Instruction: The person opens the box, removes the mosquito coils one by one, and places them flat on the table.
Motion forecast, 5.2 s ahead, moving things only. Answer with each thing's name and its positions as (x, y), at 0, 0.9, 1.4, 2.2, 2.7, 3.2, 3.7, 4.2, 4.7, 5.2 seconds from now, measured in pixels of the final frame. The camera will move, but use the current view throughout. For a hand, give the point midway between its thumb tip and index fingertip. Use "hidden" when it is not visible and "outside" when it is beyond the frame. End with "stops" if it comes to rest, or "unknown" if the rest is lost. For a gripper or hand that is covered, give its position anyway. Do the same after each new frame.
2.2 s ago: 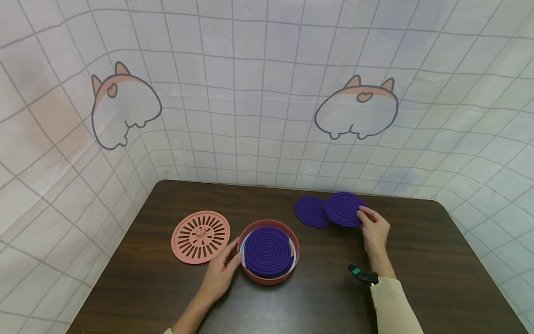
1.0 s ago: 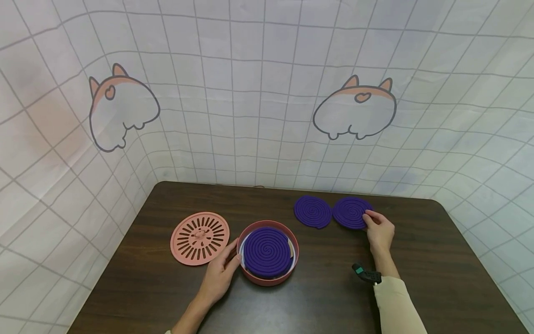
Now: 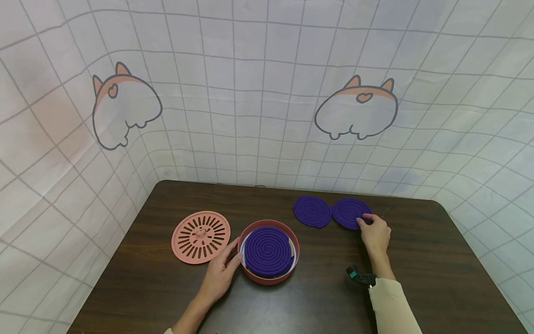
right hand: (357, 214) (358, 205) (349, 201) (330, 202) (312, 206) (294, 214) (282, 224) (277, 230) stops

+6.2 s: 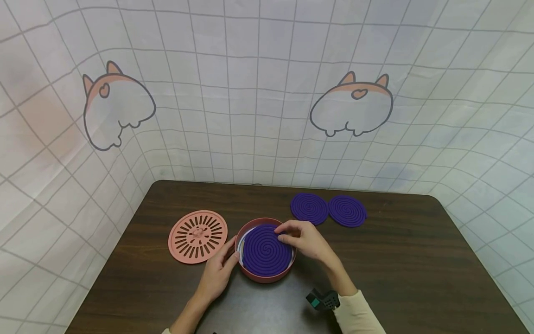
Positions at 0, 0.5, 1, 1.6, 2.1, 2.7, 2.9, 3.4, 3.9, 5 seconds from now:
purple mosquito coil: (267, 250) (267, 250) (267, 249) (270, 244) (278, 234) (290, 223) (293, 221) (306, 211) (329, 205) (363, 200)
right hand: (276, 233) (275, 237) (276, 236) (280, 230) (287, 223) (301, 214) (305, 213) (319, 204) (338, 200) (370, 200)

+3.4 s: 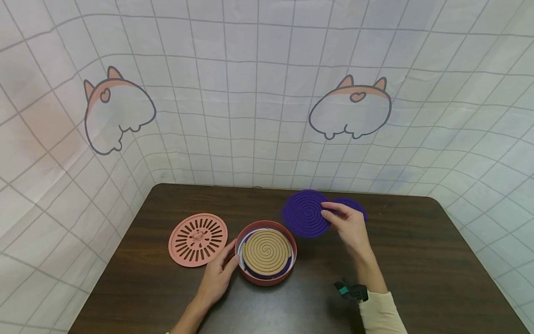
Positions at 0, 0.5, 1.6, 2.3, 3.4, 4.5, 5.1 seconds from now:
purple mosquito coil: (306, 213) (329, 207) (362, 202) (380, 209) (389, 215) stops
right hand: (319, 206) (338, 202) (370, 202) (386, 209) (393, 216) (393, 219) (392, 211)

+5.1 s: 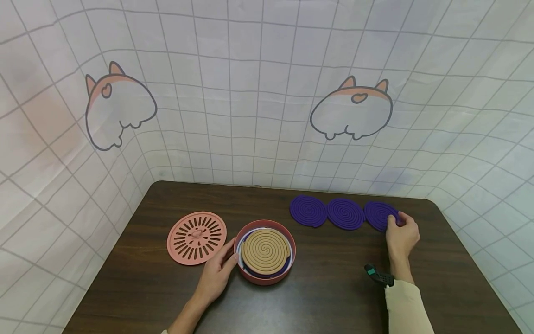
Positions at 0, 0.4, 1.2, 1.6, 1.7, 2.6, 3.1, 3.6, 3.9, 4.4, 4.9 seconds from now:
right hand: (391, 212) (386, 207) (372, 203) (362, 201) (361, 201) (345, 200) (330, 201) (316, 203) (306, 204) (293, 209) (279, 218)

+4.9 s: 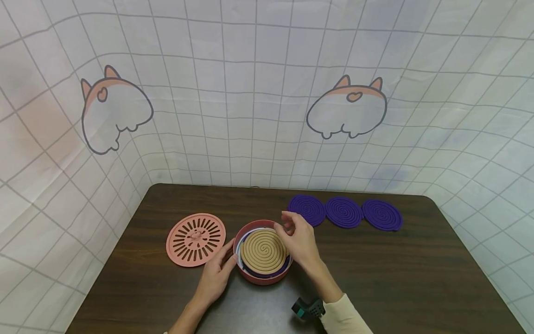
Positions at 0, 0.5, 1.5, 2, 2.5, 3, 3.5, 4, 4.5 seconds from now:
tan mosquito coil: (264, 251) (264, 251) (263, 253) (261, 254) (261, 254) (261, 252) (268, 241) (286, 229) (304, 223)
right hand: (277, 218) (272, 228) (268, 234) (269, 230) (266, 236) (267, 236) (277, 228) (296, 217) (313, 214)

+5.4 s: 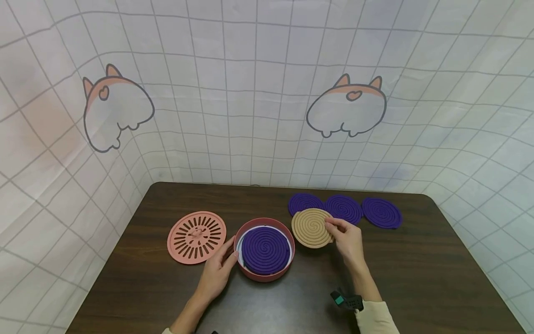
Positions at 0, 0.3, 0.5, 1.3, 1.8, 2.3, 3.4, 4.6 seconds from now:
tan mosquito coil: (314, 228) (313, 232) (312, 234) (312, 241) stops
right hand: (322, 219) (321, 223) (321, 225) (319, 231) (323, 229) (325, 230) (325, 230) (303, 215)

